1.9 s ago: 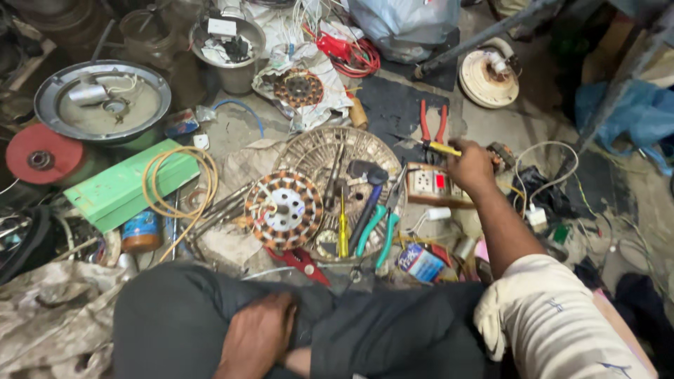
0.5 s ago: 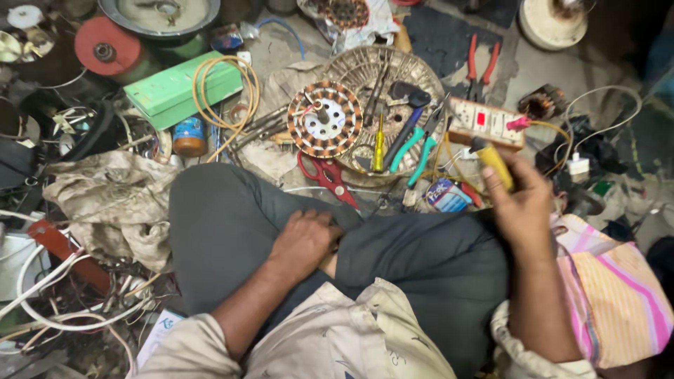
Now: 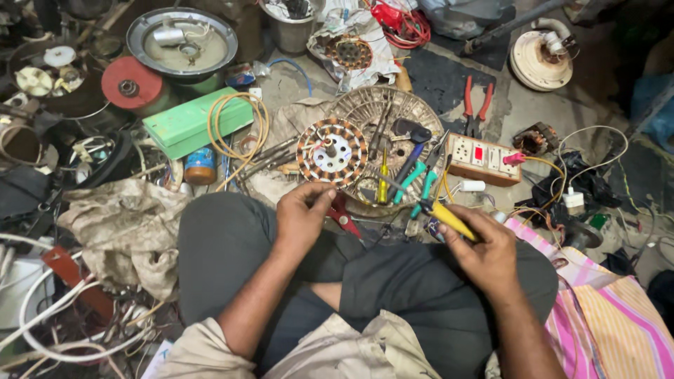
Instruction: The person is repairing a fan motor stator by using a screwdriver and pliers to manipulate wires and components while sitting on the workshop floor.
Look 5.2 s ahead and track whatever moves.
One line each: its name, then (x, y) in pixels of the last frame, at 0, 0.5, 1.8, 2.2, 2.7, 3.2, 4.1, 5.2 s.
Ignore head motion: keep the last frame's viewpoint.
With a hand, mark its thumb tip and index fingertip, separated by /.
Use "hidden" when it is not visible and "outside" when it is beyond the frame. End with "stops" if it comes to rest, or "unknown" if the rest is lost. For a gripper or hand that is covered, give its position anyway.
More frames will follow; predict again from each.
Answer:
left hand: (333, 196)/(332, 192) (331, 184)/(331, 176) (310, 163)/(307, 162) (314, 169)/(316, 172) (329, 169)/(331, 171) (332, 169)/(333, 170) (336, 164)/(337, 161) (338, 163)/(339, 161)
right hand: (444, 228)/(451, 207) (435, 231)/(436, 214) (439, 229)/(440, 212) (437, 231)/(438, 214) (437, 232)/(437, 213) (436, 232)/(436, 213) (449, 225)/(437, 222) (448, 222)/(437, 222)

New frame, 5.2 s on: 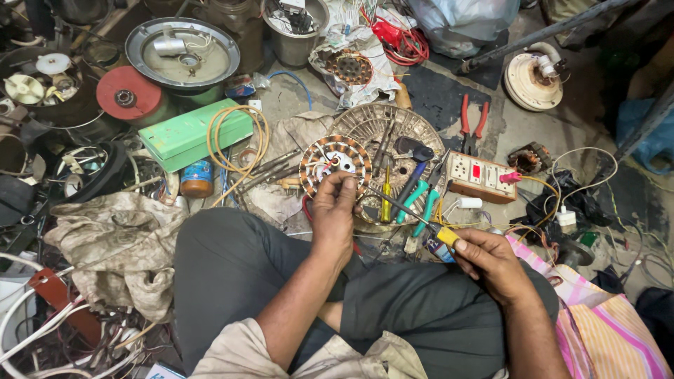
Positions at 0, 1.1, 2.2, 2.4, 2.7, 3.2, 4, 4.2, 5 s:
yellow-handled soldering iron: (440, 233) (430, 217) stops
left hand: (352, 181)/(353, 178) (293, 186)/(294, 186) (301, 186)/(303, 186) (302, 186)/(304, 186) (302, 185)/(304, 186) (301, 185)/(304, 187) (302, 186)/(304, 187) (301, 186)/(300, 187) (343, 185)/(339, 183)
right hand: (460, 244)/(448, 243) (443, 235)/(443, 220) (441, 241)/(438, 220) (442, 242)/(439, 221) (443, 244)/(440, 223) (442, 243)/(439, 221) (443, 242)/(440, 219) (447, 242)/(449, 218) (437, 235)/(446, 221)

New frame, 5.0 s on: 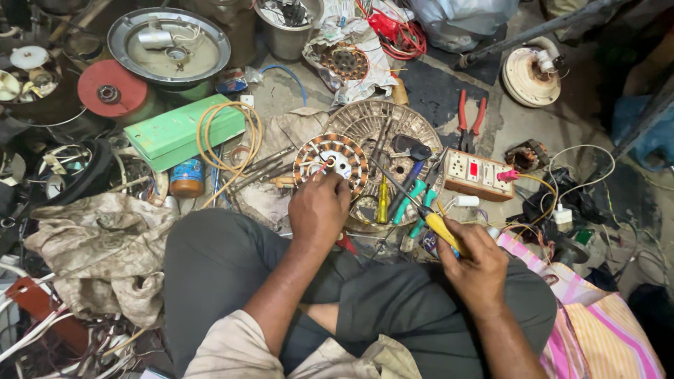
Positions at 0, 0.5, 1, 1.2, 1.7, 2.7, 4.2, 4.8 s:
yellow-handled soldering iron: (428, 216) (431, 216) (435, 218) (436, 219) (436, 220) (411, 188) (387, 172) (376, 170)
left hand: (344, 183)/(340, 182) (347, 180)/(336, 185) (337, 196)/(345, 185) (338, 200)/(353, 188) (342, 193)/(351, 179) (343, 193)/(341, 184) (347, 188)/(346, 176) (346, 192)/(346, 183)
right hand: (440, 236)/(449, 221) (443, 237)/(452, 221) (447, 238)/(456, 223) (447, 240)/(456, 223) (447, 242)/(456, 224) (389, 216)/(398, 205) (360, 202)/(372, 190) (350, 198)/(367, 187)

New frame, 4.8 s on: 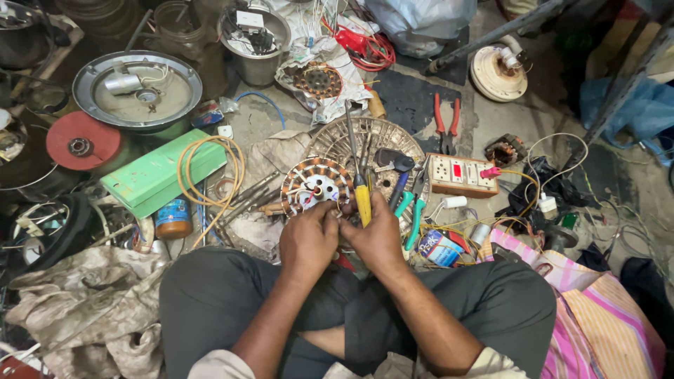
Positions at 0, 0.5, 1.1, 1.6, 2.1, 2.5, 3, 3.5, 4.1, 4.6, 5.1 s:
yellow-handled soldering iron: (360, 186) (362, 183) (353, 180) (358, 175) (410, 238) (397, 259) stops
right hand: (339, 218)/(353, 205) (345, 207)/(354, 197) (341, 199)/(351, 192) (344, 197)/(352, 184) (414, 256)/(419, 235) (403, 276)/(408, 255) (402, 279)/(407, 259) (400, 278)/(405, 257) (403, 279)/(410, 256) stops

